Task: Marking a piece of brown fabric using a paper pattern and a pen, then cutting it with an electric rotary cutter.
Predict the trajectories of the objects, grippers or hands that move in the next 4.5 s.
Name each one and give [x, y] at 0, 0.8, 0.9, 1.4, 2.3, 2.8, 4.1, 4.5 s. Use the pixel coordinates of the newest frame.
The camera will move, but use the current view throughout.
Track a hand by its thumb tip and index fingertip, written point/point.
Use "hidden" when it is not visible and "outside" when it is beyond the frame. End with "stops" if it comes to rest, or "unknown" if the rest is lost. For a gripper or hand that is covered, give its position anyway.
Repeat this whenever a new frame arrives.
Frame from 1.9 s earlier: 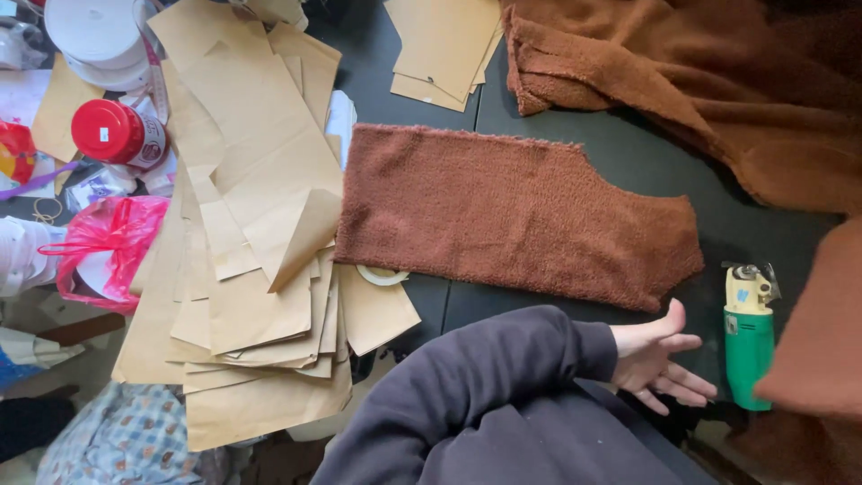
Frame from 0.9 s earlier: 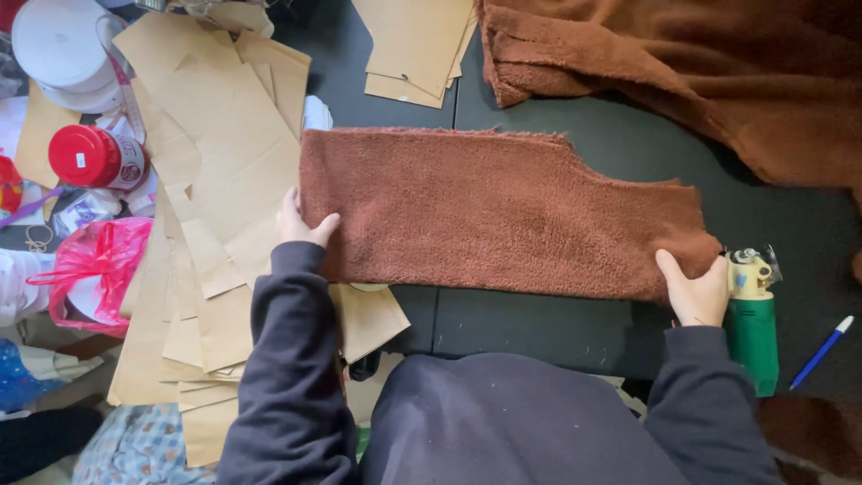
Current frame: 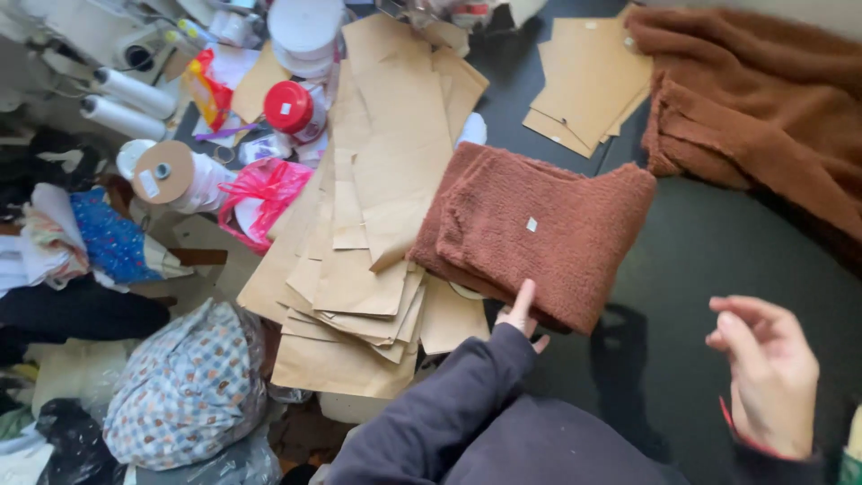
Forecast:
cut brown fleece panel: [539, 232] [330, 15] [398, 86] stops
large brown fleece fabric: [761, 108] [761, 108] [761, 108] [761, 108] [761, 108] [761, 108] outside outside
left hand: [525, 286]/[523, 290] [319, 110]/[339, 94] [374, 144]/[377, 141] [776, 184]/[768, 199] [817, 423]/[826, 421] [741, 140]/[724, 146] outside [571, 206]/[581, 167]
right hand: [727, 317]/[734, 304] [848, 394]/[852, 377] outside outside outside outside outside outside

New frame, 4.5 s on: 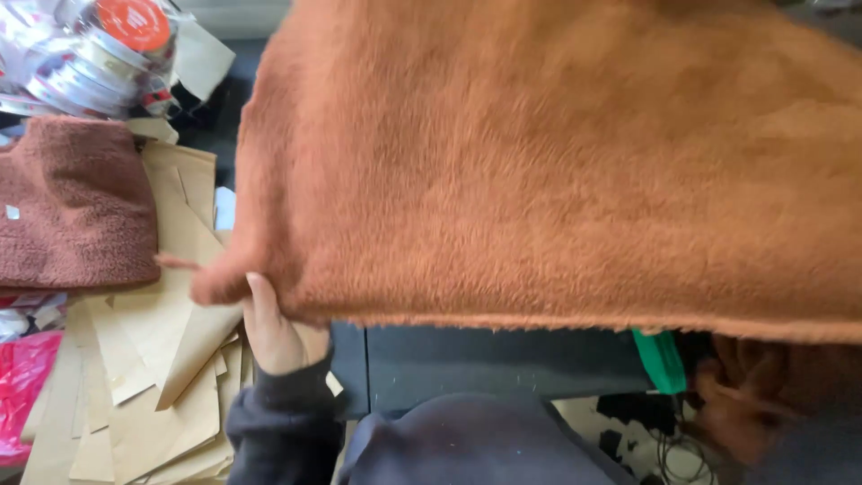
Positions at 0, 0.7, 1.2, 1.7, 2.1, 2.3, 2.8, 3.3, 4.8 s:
large brown fleece fabric: [566, 175] [571, 264] [522, 191] [530, 161] [583, 182] [583, 181] [610, 105] [566, 105] [589, 212]
blue pen with white cap: [721, 340] [721, 340] [721, 340] [721, 340] [721, 340] [721, 340] [721, 340] hidden [732, 285]
left hand: [252, 273]/[260, 228] [327, 478]/[334, 447] [305, 182]/[326, 181] [335, 218]/[325, 202] [338, 303]/[323, 303] [320, 266]/[322, 264] [326, 142]/[340, 129] [323, 180]/[326, 139] [362, 358]/[350, 365]

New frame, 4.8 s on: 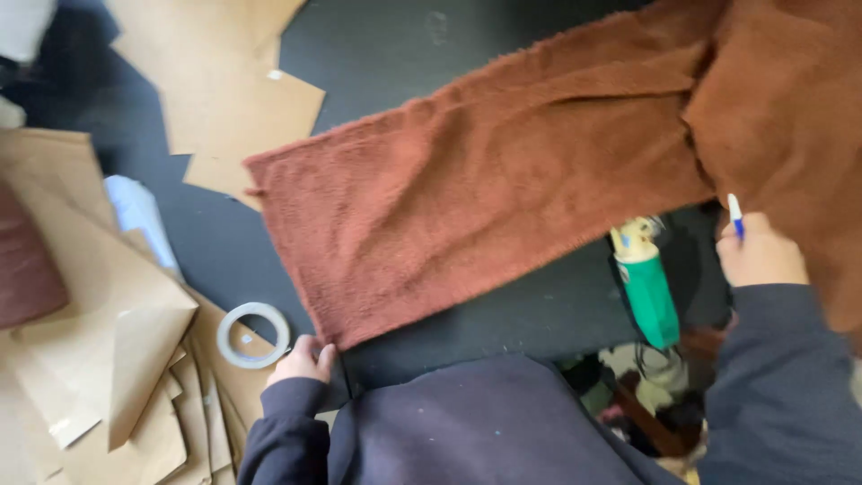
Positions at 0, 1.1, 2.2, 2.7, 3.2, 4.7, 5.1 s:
large brown fleece fabric: [579, 162] [554, 163] [584, 152] [587, 4] [554, 102] [536, 207] [534, 210]
blue pen with white cap: [738, 225] [655, 67] [702, 204] hidden hidden outside [653, 61]
left hand: [331, 340]/[319, 347] [273, 218]/[263, 205] [278, 310]/[291, 296] [128, 51]/[161, 61] [219, 282]/[220, 223] [255, 210]/[237, 214] [266, 220]/[252, 221]
right hand: [729, 232]/[747, 244] [658, 85]/[679, 68] [692, 199]/[698, 175] unknown

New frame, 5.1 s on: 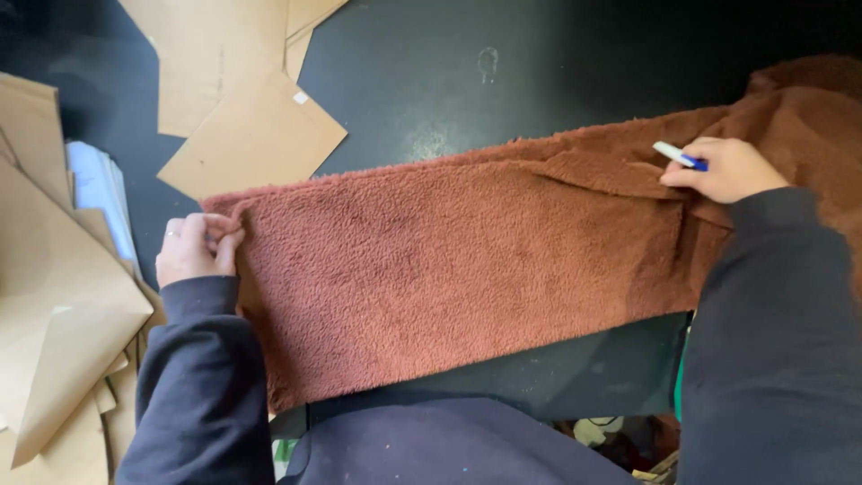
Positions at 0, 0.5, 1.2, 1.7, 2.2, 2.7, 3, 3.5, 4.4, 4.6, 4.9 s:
large brown fleece fabric: [525, 256] [524, 251] [615, 240] [631, 226] [571, 202] [404, 287] stops
blue pen with white cap: [690, 160] [709, 120] [678, 263] [707, 283] [714, 301] [482, 344] [412, 355] [210, 442] [71, 483] [94, 463] [127, 434]
stack of kraft paper patterns: [61, 303] [61, 303] [61, 303] [61, 303] [61, 303] [61, 303] [61, 303] [61, 303] [81, 300] [86, 296] [128, 220]
left hand: [240, 232]/[223, 231] [216, 229]/[200, 233] [660, 150]/[664, 155] [688, 127]/[675, 122] [629, 245]/[648, 235] [379, 407]/[375, 402] outside outside outside outside outside
right hand: [663, 187]/[674, 174] [691, 136]/[706, 131] [683, 273]/[697, 267] [700, 283]/[715, 285] [707, 283]/[709, 278] [492, 323]/[457, 348] [393, 339]/[395, 358] [193, 439]/[214, 448] outside/[29, 462] [67, 474]/[53, 464] [69, 382]/[49, 353]

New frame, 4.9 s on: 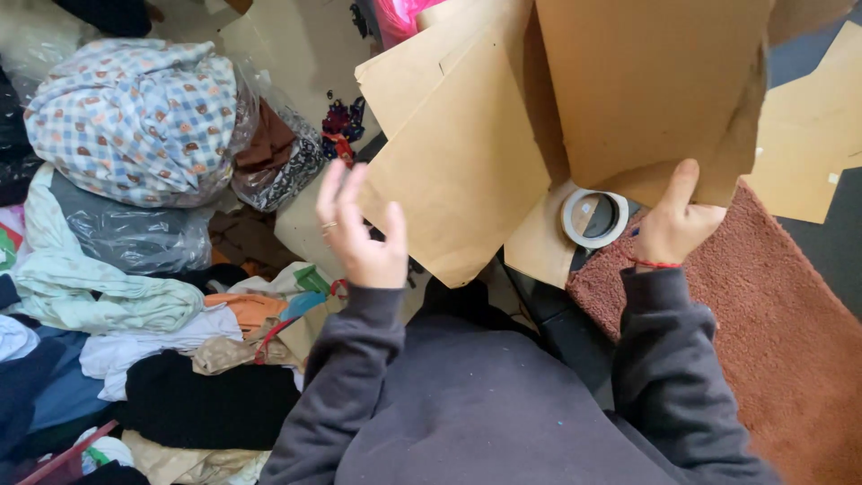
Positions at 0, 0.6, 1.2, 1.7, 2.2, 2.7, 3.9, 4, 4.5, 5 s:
blue pen with white cap: [621, 210] [668, 228] hidden hidden [658, 185] [752, 229] outside outside outside outside
long kraft paper pattern: [458, 168] [412, 137] [226, 155] [538, 185] [560, 194] [650, 193] outside outside [788, 434] outside
stack of kraft paper patterns: [646, 94] [701, 85] [654, 86] [470, 79] stops
left hand: [401, 206]/[385, 171] [277, 179]/[275, 211] outside/[33, 289] [646, 427]/[648, 429] [605, 452]/[586, 429] [603, 447]/[589, 430] [693, 386]/[688, 331] [698, 372]/[681, 310] [643, 322]/[648, 267] [624, 323]/[616, 296]
right hand: [683, 157]/[706, 135] [743, 161]/[768, 144] [703, 173]/[731, 150] [677, 202]/[611, 186] [654, 190]/[631, 195] [707, 224]/[714, 209] unknown

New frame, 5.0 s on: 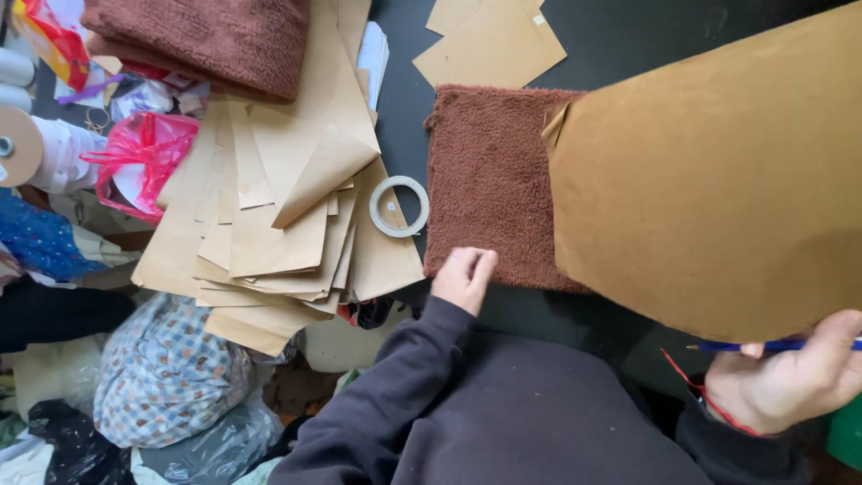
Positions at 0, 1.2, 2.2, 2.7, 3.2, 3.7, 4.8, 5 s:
blue pen with white cap: [781, 346] [761, 331] [356, 277] [224, 241] [239, 232] [257, 221] [329, 112] hidden
long kraft paper pattern: [721, 182] [658, 226] [473, 255] stops
stack of kraft paper patterns: [283, 189] [283, 189] [283, 189] [328, 141] [369, 110] [354, 127] [412, 70] outside
kraft paper pattern with curved notch: hidden hidden hidden hidden hidden [212, 281] [147, 234] [230, 162]
left hand: [496, 261]/[481, 244] [445, 255]/[437, 248] [305, 308]/[279, 301] [333, 317]/[290, 298] [287, 292]/[248, 273] [357, 271]/[334, 232] [151, 261]/[180, 259] [309, 220]/[324, 213]
right hand: [842, 319]/[817, 308] [762, 300]/[781, 307] [343, 274]/[352, 266] [249, 259]/[203, 229] [275, 191]/[261, 169] [243, 244]/[227, 199] [320, 130]/[313, 115] [319, 130]/[312, 116]

